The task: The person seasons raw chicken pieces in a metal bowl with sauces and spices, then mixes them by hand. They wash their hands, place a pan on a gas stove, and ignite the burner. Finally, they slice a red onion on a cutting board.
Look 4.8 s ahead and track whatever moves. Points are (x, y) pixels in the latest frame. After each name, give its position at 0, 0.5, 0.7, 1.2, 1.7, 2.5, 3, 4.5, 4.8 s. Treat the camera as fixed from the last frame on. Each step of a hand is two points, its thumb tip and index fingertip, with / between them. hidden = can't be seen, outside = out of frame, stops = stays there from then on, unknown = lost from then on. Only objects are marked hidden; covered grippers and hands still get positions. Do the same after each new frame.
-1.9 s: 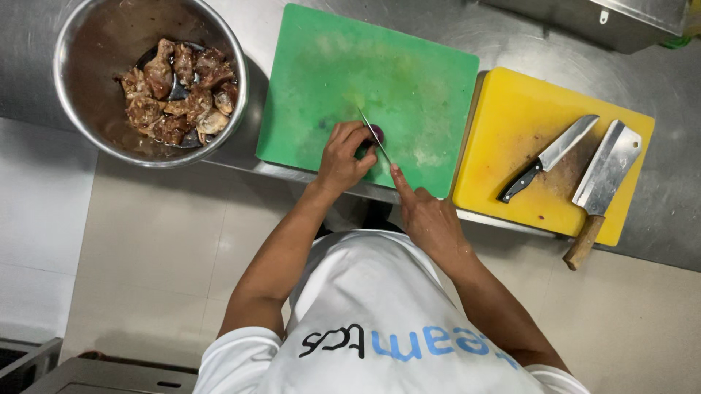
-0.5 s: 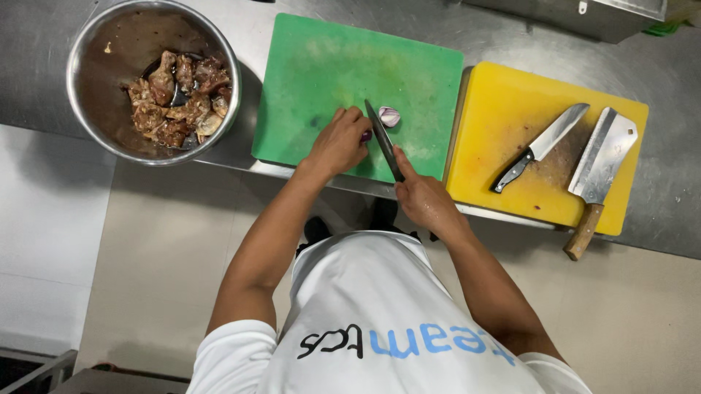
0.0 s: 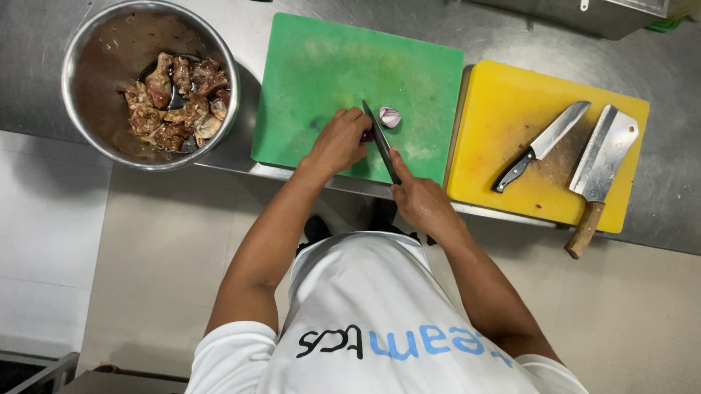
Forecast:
black-handled slicing knife: (382, 142) (377, 140) (365, 134) (364, 132) (366, 132) (371, 132) (371, 125) (367, 137) (346, 130)
red onion: (366, 136) (362, 134) (363, 135) (362, 135) (361, 135) (367, 136) (362, 134) (383, 123) (370, 122)
left hand: (358, 147)/(367, 129) (358, 145)/(363, 132) (359, 146)/(363, 130) (358, 144)/(362, 131) (359, 144)/(361, 130) (366, 144)/(366, 131) (361, 143)/(365, 133) (363, 122)/(365, 111) (396, 112)/(397, 107)
right hand: (395, 191)/(397, 149) (394, 190)/(395, 149) (374, 180)/(379, 137) (373, 177)/(380, 133) (376, 182)/(379, 139) (382, 180)/(383, 136) (387, 176)/(389, 134) (380, 178)/(380, 137) (376, 188)/(370, 155)

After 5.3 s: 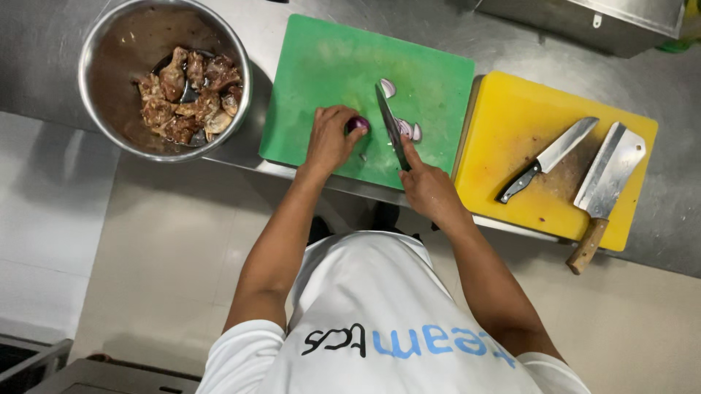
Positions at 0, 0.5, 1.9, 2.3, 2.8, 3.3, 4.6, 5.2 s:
black-handled slicing knife: (392, 127) (381, 132) (368, 118) (363, 118) (366, 118) (367, 123) (367, 117) (436, 121)
red onion: (358, 126) (372, 132) (365, 133) (364, 134) (363, 134) (366, 138) (394, 130) (394, 130)
left hand: (364, 135)/(356, 115) (365, 144)/(374, 125) (363, 142)/(365, 128) (362, 144)/(364, 128) (362, 144)/(363, 130) (364, 145)/(366, 130) (359, 144)/(364, 136) (380, 130)/(377, 126)
right hand: (402, 177)/(408, 135) (393, 182)/(393, 142) (382, 165)/(381, 123) (378, 165)/(377, 123) (380, 164)/(380, 122) (381, 168)/(381, 127) (383, 165)/(383, 122) (439, 162)/(446, 137)

